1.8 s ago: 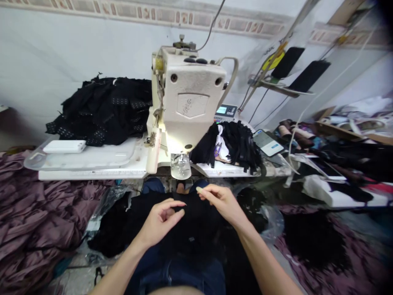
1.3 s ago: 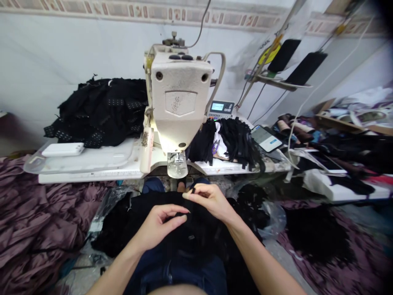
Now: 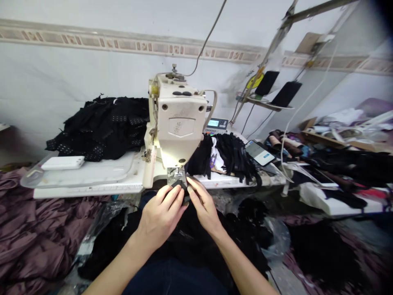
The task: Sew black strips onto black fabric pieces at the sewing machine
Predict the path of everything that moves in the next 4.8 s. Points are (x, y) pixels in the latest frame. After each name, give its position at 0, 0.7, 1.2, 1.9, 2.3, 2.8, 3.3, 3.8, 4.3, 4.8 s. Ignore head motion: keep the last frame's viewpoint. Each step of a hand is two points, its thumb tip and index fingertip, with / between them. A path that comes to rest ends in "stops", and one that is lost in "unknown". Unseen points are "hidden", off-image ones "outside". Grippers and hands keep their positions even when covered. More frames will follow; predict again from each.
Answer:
black fabric piece: (184, 225) (185, 226) (178, 222) (244, 255) hidden hidden hidden hidden hidden hidden
black fabric piece: hidden hidden hidden (174, 233) (174, 233) (167, 234) (173, 236) (177, 239) (178, 240) (175, 227)
black strip: hidden hidden hidden hidden hidden (183, 234) (181, 229) (189, 223) (179, 202) (173, 184)
left hand: (182, 204)/(187, 191) (185, 198)/(187, 183) (164, 202)/(170, 192) (193, 270)/(197, 272) (192, 260)/(195, 263) (192, 247)/(191, 235) (179, 229)/(172, 244) (189, 229)/(188, 233) (180, 211)/(181, 215) (170, 191)/(169, 193)
right hand: (190, 190)/(184, 179) (192, 188)/(189, 196) (167, 241)/(167, 234) (248, 237)/(254, 241) (219, 251)/(216, 253) (183, 226)/(180, 221) (182, 244)/(193, 241) (190, 235)/(195, 229) (181, 198)/(185, 207) (178, 182)/(183, 187)

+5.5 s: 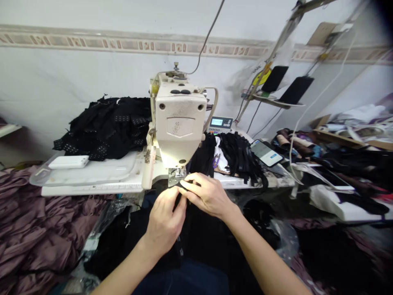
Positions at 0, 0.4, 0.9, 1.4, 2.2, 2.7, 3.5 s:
black strip: (181, 187) (183, 188) (187, 190) (186, 193) (189, 188) hidden hidden
left hand: (181, 204)/(189, 195) (183, 203)/(189, 190) (186, 204)/(189, 189) (187, 205)/(188, 191) (189, 198)/(189, 184) (169, 192)/(172, 184) outside
right hand: (183, 191)/(178, 187) (189, 197)/(182, 196) (197, 188)/(198, 195) (179, 179)/(181, 182) (196, 190)/(200, 193) (200, 205)/(209, 209) (205, 199)/(206, 207)

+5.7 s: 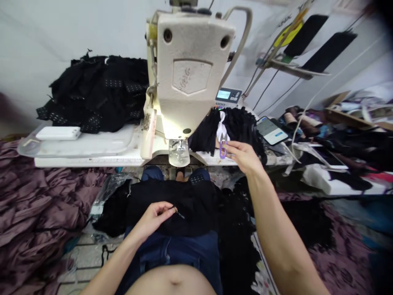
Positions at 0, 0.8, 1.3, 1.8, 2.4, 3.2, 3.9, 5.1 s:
purple thread snips: (223, 148) (184, 224) (187, 219) (231, 145) (224, 135) stops
black studded fabric piece: (175, 205) (175, 205) (175, 205) (175, 205) (175, 205) (175, 206) (185, 201) (189, 195)
black strip: hidden hidden hidden hidden (197, 168) (181, 197) (182, 170) (182, 158)
left hand: (176, 210)/(176, 211) (174, 215)/(175, 216) (177, 213)/(177, 217) (176, 216)/(169, 219) (153, 197)/(150, 199) (171, 200)/(172, 194) (182, 179)/(185, 179) (175, 172)/(183, 158)
right hand: (222, 145)/(221, 145) (186, 213)/(178, 224) (186, 212)/(183, 220) (227, 147)/(224, 143) (197, 166)/(196, 171) (183, 201)/(189, 200) (189, 166)/(188, 167) (205, 215)/(212, 210)

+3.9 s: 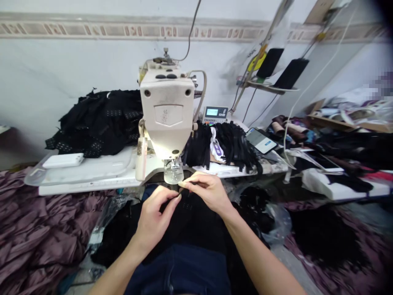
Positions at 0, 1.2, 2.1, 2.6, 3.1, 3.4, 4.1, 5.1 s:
black studded fabric piece: (181, 220) (187, 214) (183, 212) (180, 211) (169, 220) (169, 220) (177, 214) (178, 219)
black strip: (176, 188) (176, 177) hidden hidden hidden hidden hidden hidden
black strip: hidden hidden hidden (232, 127) (196, 226) (197, 217) (180, 206) (181, 191)
left hand: (177, 197)/(180, 197) (170, 191)/(176, 177) unknown
right hand: (182, 184)/(181, 185) (206, 234)/(214, 228) (218, 135)/(222, 137) (228, 122)/(230, 120) (195, 221)/(200, 225) (200, 191)/(205, 194) (177, 239)/(183, 240) (183, 183)/(182, 195)

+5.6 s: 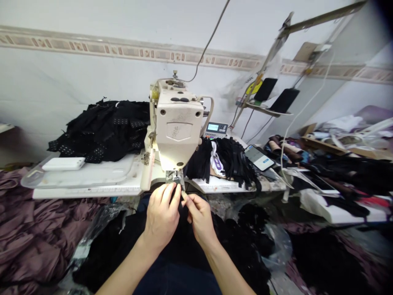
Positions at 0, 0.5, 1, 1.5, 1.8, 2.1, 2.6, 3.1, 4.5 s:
black studded fabric piece: (178, 234) (180, 235) (175, 229) (177, 243) (182, 236) (185, 235) (181, 233) (182, 226) (180, 239)
black strip: (181, 203) (174, 199) (185, 196) (183, 199) (181, 190) (182, 184) (181, 181) (198, 188) hidden
left hand: (174, 200)/(182, 186) (167, 203)/(169, 185) (174, 196)/(172, 206) (182, 209)/(188, 210) (172, 203)/(175, 195) (181, 205)/(181, 191) (170, 203)/(176, 190) (154, 241)/(150, 241) (176, 211)/(183, 193)
right hand: (184, 196)/(183, 207) (189, 198)/(189, 207) (177, 203)/(185, 191) (183, 189)/(186, 191) (182, 175)/(184, 176) (181, 170)/(180, 170) (186, 170)/(186, 173) (201, 202)/(207, 205) (180, 181)/(184, 183)

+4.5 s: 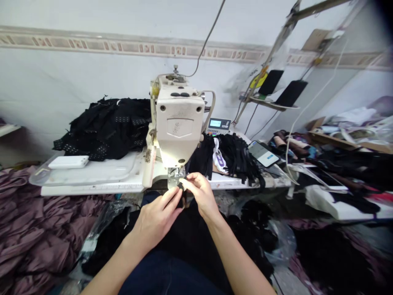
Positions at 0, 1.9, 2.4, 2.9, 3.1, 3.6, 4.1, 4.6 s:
black studded fabric piece: (183, 234) hidden hidden (182, 224) (180, 226) (176, 226) (180, 225) (185, 230)
black strip: hidden hidden (198, 157) (228, 148) (220, 184) (198, 223) (186, 212) (185, 199)
right hand: (182, 178)/(186, 180) (190, 159)/(193, 161) (197, 150)/(198, 151) (229, 145)/(224, 137) (216, 170)/(223, 174) (197, 197)/(198, 203) (184, 240)/(188, 238) (181, 183)/(184, 188)

